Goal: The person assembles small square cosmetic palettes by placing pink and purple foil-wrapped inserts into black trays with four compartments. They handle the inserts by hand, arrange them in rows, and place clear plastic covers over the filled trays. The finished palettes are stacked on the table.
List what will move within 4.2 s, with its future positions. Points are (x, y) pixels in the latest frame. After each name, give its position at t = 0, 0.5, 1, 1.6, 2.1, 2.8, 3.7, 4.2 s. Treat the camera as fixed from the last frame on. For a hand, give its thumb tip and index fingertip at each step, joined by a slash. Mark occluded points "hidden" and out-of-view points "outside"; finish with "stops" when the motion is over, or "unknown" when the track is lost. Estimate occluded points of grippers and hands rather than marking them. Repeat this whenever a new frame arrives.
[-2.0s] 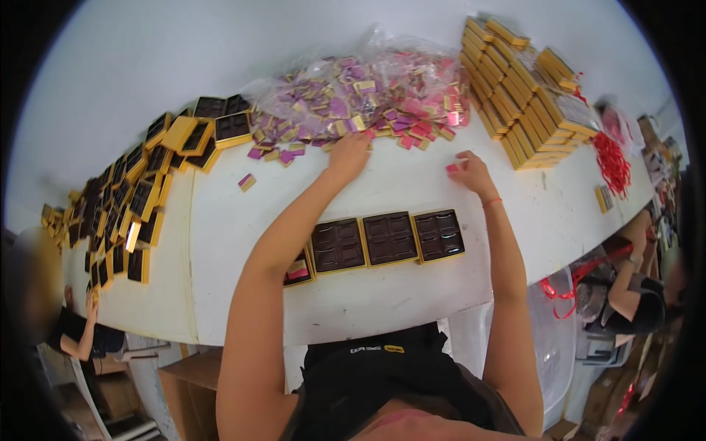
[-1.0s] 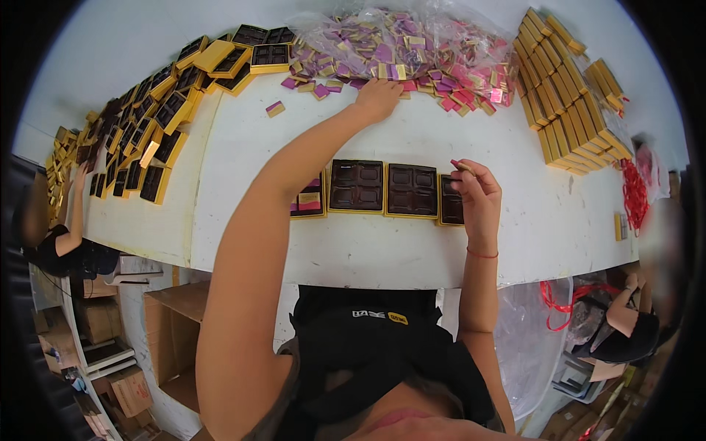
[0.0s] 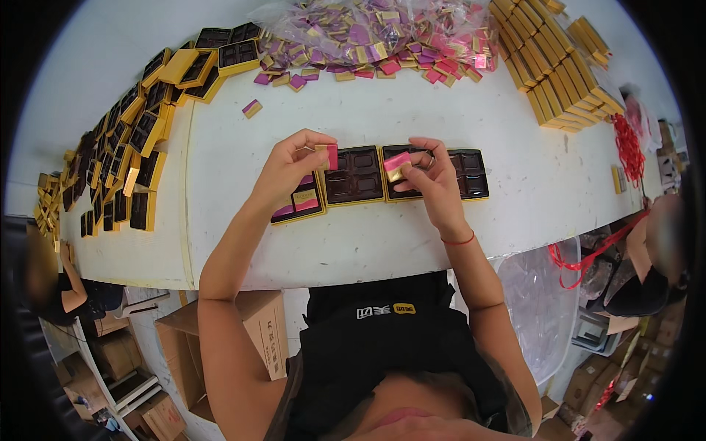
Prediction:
pink and gold foil insert: (397, 166) (369, 185) (362, 186) (364, 188) (363, 187) (370, 189) stops
pink and gold foil insert: (328, 157) (337, 175) (339, 167) (347, 167) (340, 162) (340, 168) stops
purple and gold foil insert: (252, 108) (252, 108) (252, 108) (252, 108) (252, 108) (263, 114) (342, 187) (346, 191)
left hand: (326, 153)/(333, 146) (340, 172)/(349, 168) (335, 181)/(333, 166) (341, 177)/(342, 170) (343, 199)/(346, 168) (266, 122)/(262, 107) (342, 183)/(334, 182) (353, 230)/(351, 192)
right hand: (407, 166)/(403, 144) (378, 184)/(367, 170) (369, 187)/(362, 177) (373, 207)/(369, 187) (375, 208)/(369, 187) (308, 96)/(306, 86) (376, 161)/(365, 155) (376, 153)/(368, 143)

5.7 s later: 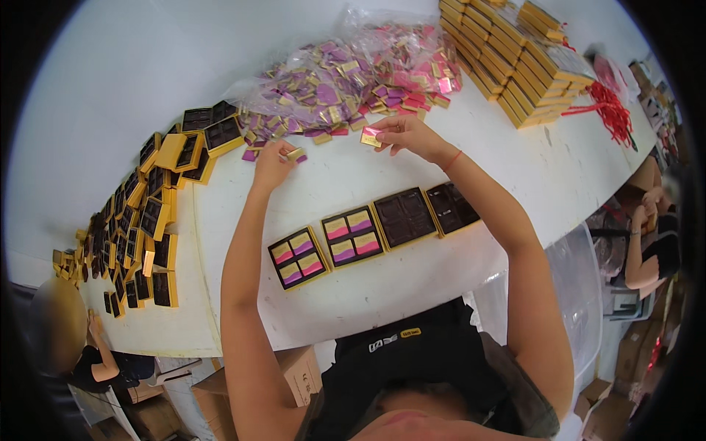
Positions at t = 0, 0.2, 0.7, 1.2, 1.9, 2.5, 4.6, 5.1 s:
purple and gold foil insert: (297, 155) (336, 165) (391, 209) (399, 210) (398, 220) stops
pink and gold foil insert: (372, 137) (395, 167) (422, 194) (411, 205) (419, 213) stops
purple and gold foil insert: hidden (269, 165) (269, 165) (269, 165) (267, 164) (299, 172) (418, 243) (422, 239)
pink and gold foil insert: hidden hidden hidden hidden (412, 115) (402, 107) (401, 246) (399, 246)
left hand: (291, 159)/(289, 153) (325, 167)/(324, 163) (381, 207)/(384, 198) (401, 253)/(389, 208) (274, 170)/(260, 160) (309, 175)/(301, 170) (402, 263)/(405, 238) (335, 163)/(332, 147)
right hand: (377, 137)/(368, 134) (400, 167)/(389, 164) (420, 192)/(414, 184) (415, 217)/(405, 205) (410, 122)/(415, 116) (408, 114)/(403, 105) (429, 258)/(420, 233) (425, 136)/(429, 121)

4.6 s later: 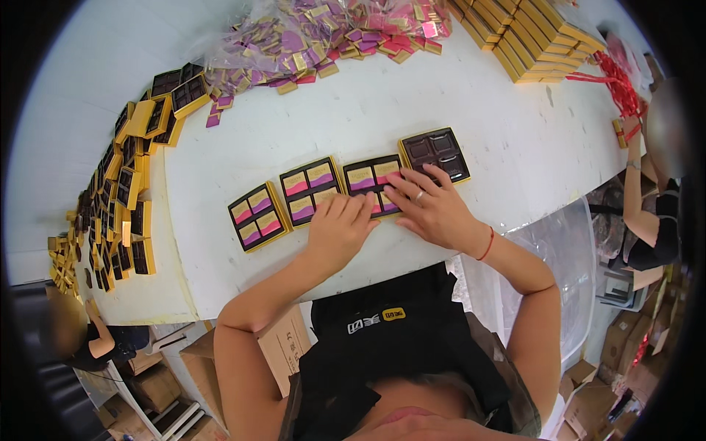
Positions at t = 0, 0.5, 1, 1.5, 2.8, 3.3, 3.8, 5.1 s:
purple and gold foil insert: hidden hidden (296, 101) (366, 123) (407, 146) (415, 152) (419, 159) (419, 159)
pink and gold foil insert: hidden hidden (402, 60) (430, 94) (438, 140) (440, 148) (448, 154) (448, 154)
left hand: (372, 223)/(374, 195) (298, 114)/(295, 97) (303, 111)/(296, 94) (368, 131)/(369, 118) (407, 144)/(408, 139) (417, 157)/(405, 148) (408, 124)/(393, 114) (424, 128)/(421, 115)
right hand: (403, 218)/(392, 190) (404, 83)/(408, 66) (392, 72)/(404, 57) (438, 97)/(431, 92) (445, 139)/(433, 131) (446, 145)/(435, 136) (438, 135)/(436, 118) (445, 183)/(434, 172)

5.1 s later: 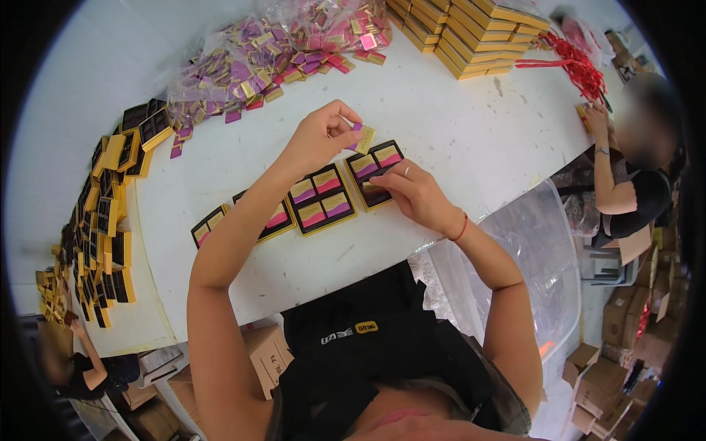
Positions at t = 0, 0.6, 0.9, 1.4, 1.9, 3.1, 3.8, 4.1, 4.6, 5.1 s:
black and gold tray: (320, 200) (320, 200) (320, 200) (320, 200) (320, 200) (320, 200) (320, 200) (320, 200) (331, 194) (349, 193)
black and gold tray: (376, 174) (376, 174) (376, 174) (376, 174) (376, 174) (376, 174) (376, 174) (376, 174) (384, 183) (394, 182)
pink and gold foil insert: (374, 184) (376, 197) (421, 179) stops
purple and gold foil insert: (361, 138) (373, 157) (390, 175) (388, 185) (392, 169) (365, 184) (387, 176) (396, 173) stops
clear plastic cover: hidden hidden hidden hidden hidden hidden (509, 269) (337, 201) (328, 191) (346, 191)
clear plastic cover: hidden hidden hidden hidden hidden hidden (536, 280) (412, 190) (383, 182) (392, 180)
left hand: (361, 136)/(359, 124) (377, 150)/(378, 141) (398, 174)/(400, 166) (402, 191)/(401, 170) (401, 167)/(400, 157) (415, 241)/(425, 197) (482, 284)/(514, 226) (369, 237)/(337, 164) (346, 221)/(330, 157) (352, 220)/(352, 157)
right hand: (390, 187)/(376, 178) (388, 215)/(378, 192) (414, 195)/(419, 176) (407, 202)/(415, 166) (410, 189)/(423, 153) (467, 251)/(502, 234) (547, 299)/(525, 240) (428, 185)/(429, 148) (390, 178)/(383, 151) (391, 213)/(391, 157)

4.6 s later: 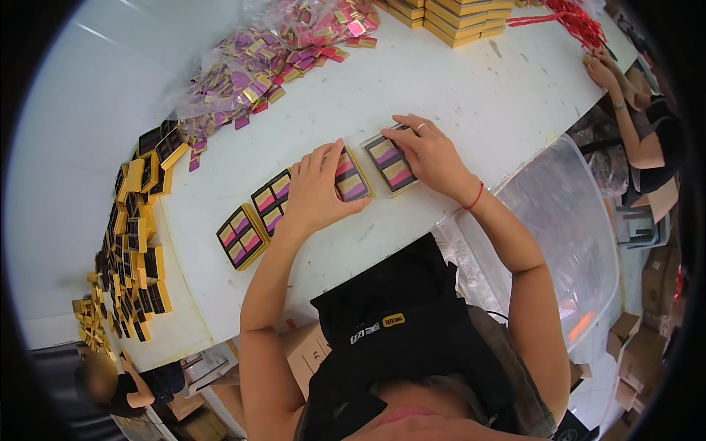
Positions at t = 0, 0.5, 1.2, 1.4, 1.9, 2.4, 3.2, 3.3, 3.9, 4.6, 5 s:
black and gold tray: (242, 237) (242, 237) (242, 237) (242, 237) (242, 237) (242, 237) (252, 232) (253, 233) (250, 238) (283, 195) (354, 141)
black and gold tray: (274, 203) (274, 203) (274, 203) (274, 203) (274, 203) (274, 203) (301, 192) (300, 191) (304, 180) (441, 135) (441, 135)
black and gold tray: (344, 179) (362, 175) (370, 175) (379, 153) (382, 147) (375, 148) stops
black and gold tray: (395, 160) (404, 156) (439, 140) stops
clear plastic cover: (342, 176) (360, 174) (368, 175) (377, 152) (379, 147) (379, 145) (379, 145) (379, 145) (379, 145) (379, 145) hidden
clear plastic cover: (394, 159) (402, 155) (438, 135) (438, 135) (438, 135) (438, 135) (438, 135) (438, 135) (438, 135) hidden hidden
clear plastic cover: hidden hidden hidden hidden hidden (417, 217) (253, 232) (253, 232) (251, 237) (284, 194) (353, 139)
clear plastic cover: hidden hidden hidden hidden hidden (460, 205) (329, 173) (327, 175) (316, 171) (441, 134) (441, 134)
left hand: (363, 203)/(337, 143) (369, 201)/(358, 139) (379, 187)/(381, 134) (394, 169)/(388, 121) (374, 201)/(371, 160) (419, 257)/(384, 191) (265, 254)/(242, 208) (266, 257)/(244, 212) (256, 254)/(223, 218) (274, 212)/(253, 187) (333, 146)/(343, 130)
right hand: (400, 154)/(388, 128) (407, 189)/(396, 132) (553, 181)/(561, 160) (549, 202)/(548, 176) (560, 193)/(564, 189) (452, 229)/(449, 215) (298, 184)/(284, 153) (295, 200)/(273, 175) (297, 220)/(259, 188) (293, 202)/(300, 152) (363, 151)/(380, 112)

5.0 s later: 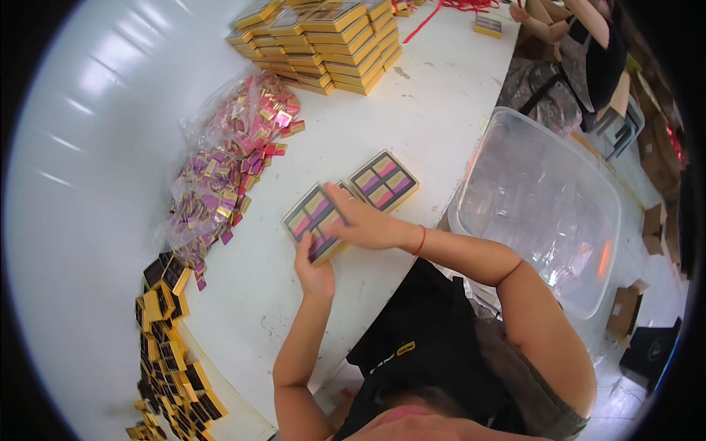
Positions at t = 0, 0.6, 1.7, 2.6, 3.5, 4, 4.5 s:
black and gold tray: (318, 223) (322, 232) (428, 35) hidden hidden hidden hidden
black and gold tray: (384, 182) (384, 182) (425, 58) hidden hidden hidden hidden
black and gold tray: (335, 226) (328, 245) (427, 47) hidden hidden hidden hidden
black and gold tray: (388, 194) (388, 194) (431, 63) hidden hidden hidden hidden
clear plastic cover: (317, 222) (321, 231) (429, 32) hidden hidden hidden hidden
black and gold tray: hidden hidden hidden (163, 301) (238, 360) (240, 356) (287, 286)
black and gold tray: hidden hidden hidden (182, 276) (182, 276) (214, 310) (299, 256)
left hand: (303, 234)/(307, 217) (293, 239)/(308, 222) (418, 67)/(419, 74) (192, 282)/(171, 286) (264, 374)/(245, 370) (262, 364)/(249, 367) (291, 307)/(277, 301)
right hand: (326, 230)/(329, 189) (338, 237)/(344, 199) (436, 34)/(446, 44) (417, 120)/(411, 109) (216, 309)/(208, 311) (227, 312)/(221, 315) (306, 289)/(282, 262)

